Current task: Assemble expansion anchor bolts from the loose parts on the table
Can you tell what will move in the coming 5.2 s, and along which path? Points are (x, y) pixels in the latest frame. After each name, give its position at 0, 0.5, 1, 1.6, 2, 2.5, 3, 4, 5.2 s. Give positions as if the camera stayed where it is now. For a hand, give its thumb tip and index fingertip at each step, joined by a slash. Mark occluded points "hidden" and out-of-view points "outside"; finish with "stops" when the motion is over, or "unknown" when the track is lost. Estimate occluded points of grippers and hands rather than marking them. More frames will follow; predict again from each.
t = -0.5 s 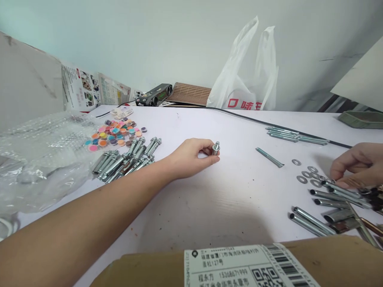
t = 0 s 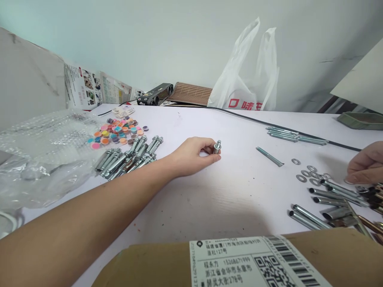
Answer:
small spring washer: hidden (249, 137) (219, 142) (219, 143) (217, 146) hidden hidden hidden hidden
steel hex nut: hidden hidden hidden hidden hidden (244, 148) (244, 148) (238, 142) (220, 143)

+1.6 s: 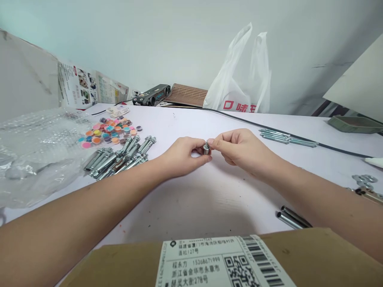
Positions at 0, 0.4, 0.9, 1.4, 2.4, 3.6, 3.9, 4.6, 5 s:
steel hex nut: hidden hidden (231, 149) (231, 149) (227, 143) (209, 144) (209, 145) (208, 147) (207, 148)
left hand: (210, 158)/(210, 159) (209, 157)/(209, 161) (209, 158)/(211, 159) (209, 159)/(212, 160) (209, 161)/(211, 162) (211, 159)/(207, 164) (210, 160)/(198, 164) (210, 162)/(204, 167) (209, 162)/(211, 163)
right hand: (208, 144)/(217, 155) (209, 149)/(212, 147) (208, 147)/(204, 149) (211, 146)/(205, 144) (225, 147)/(219, 143) (210, 150)/(204, 146) (205, 153)/(211, 149) (207, 154)/(209, 144) (217, 151)/(200, 147)

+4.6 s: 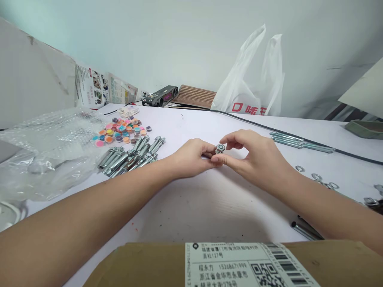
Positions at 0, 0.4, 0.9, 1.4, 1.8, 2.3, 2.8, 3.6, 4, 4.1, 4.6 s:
left hand: (223, 164)/(216, 169) (221, 164)/(223, 165) (223, 165)/(219, 169) (221, 165)/(224, 166) (222, 165)/(225, 167) (221, 164)/(224, 165) (222, 165)/(224, 164) (160, 142)/(145, 142) unknown
right hand: (220, 156)/(222, 146) (231, 153)/(213, 148) (220, 156)/(228, 150) (227, 150)/(222, 148) (228, 151)/(221, 149) (245, 135)/(252, 170) (254, 130)/(252, 167) (241, 137)/(251, 159) (264, 130)/(275, 146) (281, 134)/(300, 141) (265, 157)/(287, 163)

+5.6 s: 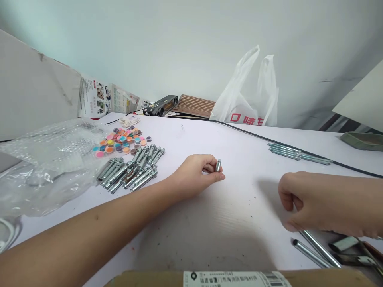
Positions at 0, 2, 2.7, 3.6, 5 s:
steel expansion sleeve: hidden (349, 253) (246, 153) (245, 154) hidden

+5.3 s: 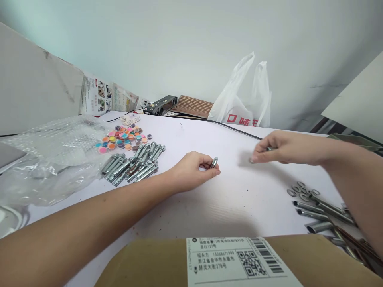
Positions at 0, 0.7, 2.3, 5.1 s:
steel expansion sleeve: hidden hidden (308, 151) (318, 149)
flat steel washer: (269, 169) (217, 155) (214, 161) (212, 163)
small spring washer: hidden hidden (270, 155) (213, 161)

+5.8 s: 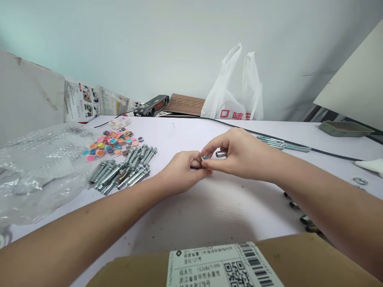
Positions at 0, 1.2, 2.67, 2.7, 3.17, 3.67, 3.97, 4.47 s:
threaded steel bolt: hidden hidden hidden hidden hidden (260, 134) (204, 155) (205, 157)
left hand: (213, 171)/(207, 171) (212, 172)/(207, 174) (146, 149)/(136, 152) (146, 149)/(136, 152) (202, 172)/(201, 178) (212, 173)/(212, 174) (212, 160)/(214, 167) (209, 160)/(204, 169)
right hand: (207, 161)/(204, 164) (209, 160)/(211, 167) (283, 145)/(291, 144) (280, 145)/(286, 146) (277, 146)/(277, 147) (257, 143)/(255, 146) (214, 166)/(217, 176) (220, 162)/(209, 157)

